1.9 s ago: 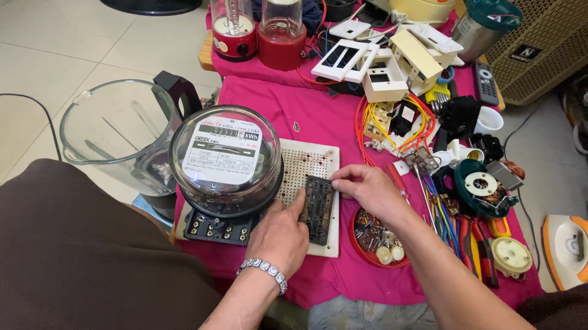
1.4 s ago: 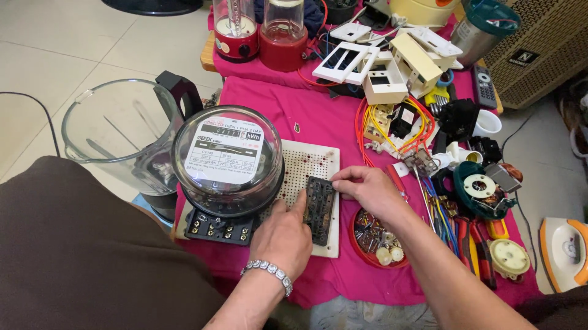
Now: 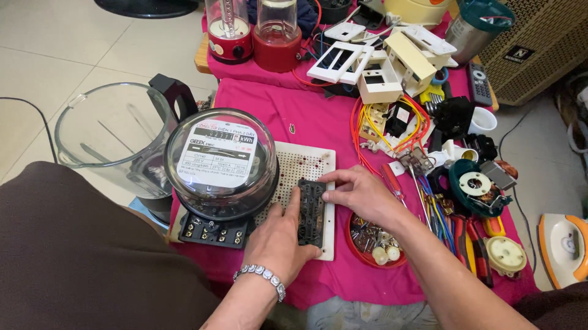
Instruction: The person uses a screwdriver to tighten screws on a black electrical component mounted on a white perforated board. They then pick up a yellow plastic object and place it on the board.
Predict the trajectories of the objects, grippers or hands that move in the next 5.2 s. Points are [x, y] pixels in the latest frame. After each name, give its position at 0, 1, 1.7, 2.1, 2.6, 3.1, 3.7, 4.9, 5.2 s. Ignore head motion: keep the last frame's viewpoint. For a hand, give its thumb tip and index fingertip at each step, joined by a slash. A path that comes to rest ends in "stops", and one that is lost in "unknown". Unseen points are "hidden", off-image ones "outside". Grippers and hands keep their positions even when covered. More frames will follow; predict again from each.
black electrical switch block: [311, 213] [311, 210] [309, 200] [308, 198] [308, 199] [308, 200] [309, 201] [310, 214] [310, 214]
left hand: [311, 256]/[294, 189] [313, 253]/[288, 188] [322, 232]/[283, 181] [316, 227]/[284, 175] [317, 227]/[282, 179] [317, 225]/[282, 179] [318, 226]/[282, 180] [293, 214]/[289, 186] [293, 216]/[287, 187]
right hand: [328, 199]/[321, 185] [329, 197]/[321, 183] [326, 196]/[320, 183] [324, 197]/[317, 183] [323, 196]/[317, 182] [323, 196]/[316, 182] [325, 197]/[315, 181] [383, 217]/[382, 208] [377, 221]/[377, 215]

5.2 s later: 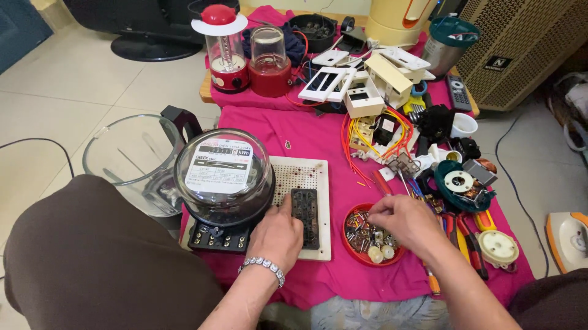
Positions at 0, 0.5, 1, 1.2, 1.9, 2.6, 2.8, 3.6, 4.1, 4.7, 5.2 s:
small metal screw: hidden [369, 213] [313, 174] [306, 175] [298, 184] [295, 189] [294, 190] hidden hidden hidden hidden
right hand: [372, 223]/[372, 218] [375, 218]/[380, 219] [321, 181]/[316, 178] [314, 180]/[310, 178] [305, 184]/[300, 181] [302, 190]/[300, 188] [299, 189]/[301, 186] [298, 184]/[300, 179] [297, 189]/[306, 188] [296, 186]/[301, 187] [291, 186]/[301, 189]

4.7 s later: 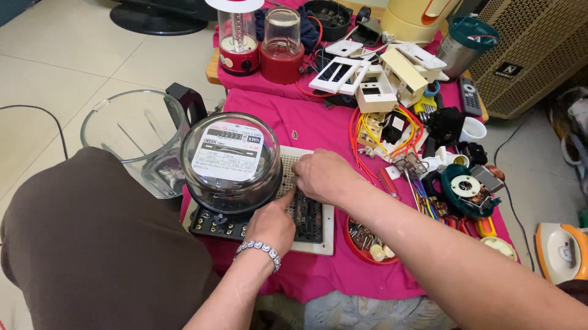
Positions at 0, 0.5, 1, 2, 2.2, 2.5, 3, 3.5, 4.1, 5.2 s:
red-handled screwdriver: [392, 191] [392, 191] [392, 191] [392, 191] [396, 201] [407, 190] [387, 141] [348, 128] [405, 162] [397, 187]
left hand: [284, 213]/[295, 193] [285, 213]/[294, 193] [285, 212]/[291, 189] [285, 211]/[293, 182] [285, 212]/[288, 182] [288, 209]/[284, 182] [311, 191]/[294, 172] [308, 190]/[299, 176] [300, 186]/[298, 183] [336, 176]/[349, 177]
right hand: [300, 176]/[305, 177] [295, 175]/[304, 179] [353, 177]/[361, 193] [413, 205]/[416, 207] [401, 207]/[409, 209] [406, 197]/[408, 202] [385, 131]/[368, 138] [346, 124]/[340, 128] [400, 155]/[393, 169] [392, 192]/[388, 198]

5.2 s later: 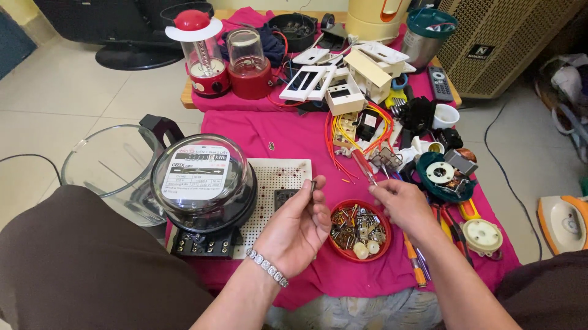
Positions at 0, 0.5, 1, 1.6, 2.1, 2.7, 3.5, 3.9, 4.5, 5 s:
red-handled screwdriver: [375, 183] [375, 184] [369, 185] [360, 179] stops
small metal screw: [312, 187] [323, 192] [316, 193] [308, 194] [298, 194] [292, 183] [284, 186] [283, 189] [281, 192] hidden
left hand: [306, 182]/[321, 181] [314, 195]/[320, 186] [292, 203]/[296, 198] [302, 204]/[300, 179] [296, 203]/[292, 181] [296, 222]/[278, 198] [295, 219]/[270, 194] [296, 221]/[275, 196] stops
right hand: [373, 189]/[371, 195] [374, 190]/[372, 193] [375, 193]/[373, 188] [316, 195]/[318, 194] [305, 193]/[304, 197] [297, 182]/[301, 180] [289, 183]/[290, 180] [287, 186]/[289, 183] [288, 190]/[287, 186] [288, 191]/[289, 189]

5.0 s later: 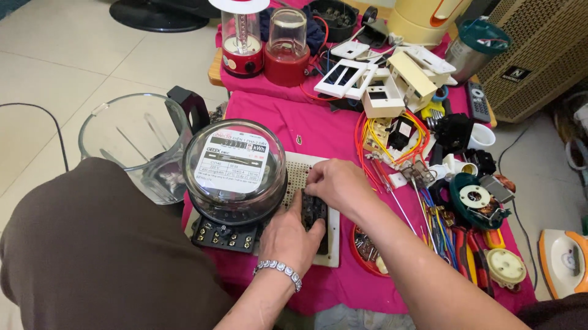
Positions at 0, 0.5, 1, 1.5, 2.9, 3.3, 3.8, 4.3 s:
left hand: [317, 224]/[297, 194] [315, 225]/[304, 215] [320, 219]/[299, 190] [316, 223]/[299, 194] [315, 221]/[298, 189] stops
right hand: [312, 191]/[313, 189] [306, 184]/[311, 181] [305, 181]/[310, 182] [303, 186]/[311, 186] [304, 182]/[309, 182] [299, 183]/[309, 184] [300, 185]/[306, 174] [302, 183]/[309, 183]

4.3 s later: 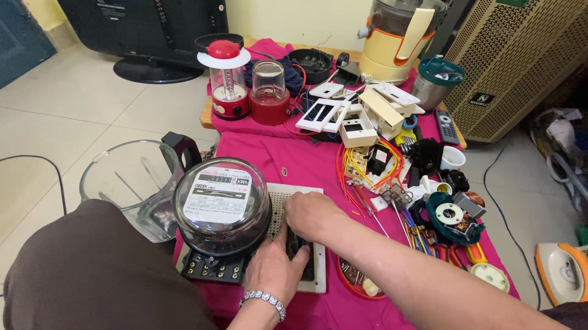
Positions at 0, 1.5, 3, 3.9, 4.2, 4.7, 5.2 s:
red-handled screwdriver: [373, 215] [373, 215] [375, 201] [321, 176] [313, 179] [299, 184] [299, 177]
left hand: [305, 251]/[285, 220] [305, 250]/[284, 221] [305, 251]/[282, 223] [304, 252]/[284, 220] [304, 252]/[284, 221] [303, 239]/[282, 203] [289, 212]/[289, 220]
right hand: [291, 214]/[298, 213] [286, 217]/[298, 213] [374, 206]/[381, 209] [321, 172]/[320, 164] [310, 178]/[309, 170] [293, 183]/[301, 172] [293, 175]/[300, 162]

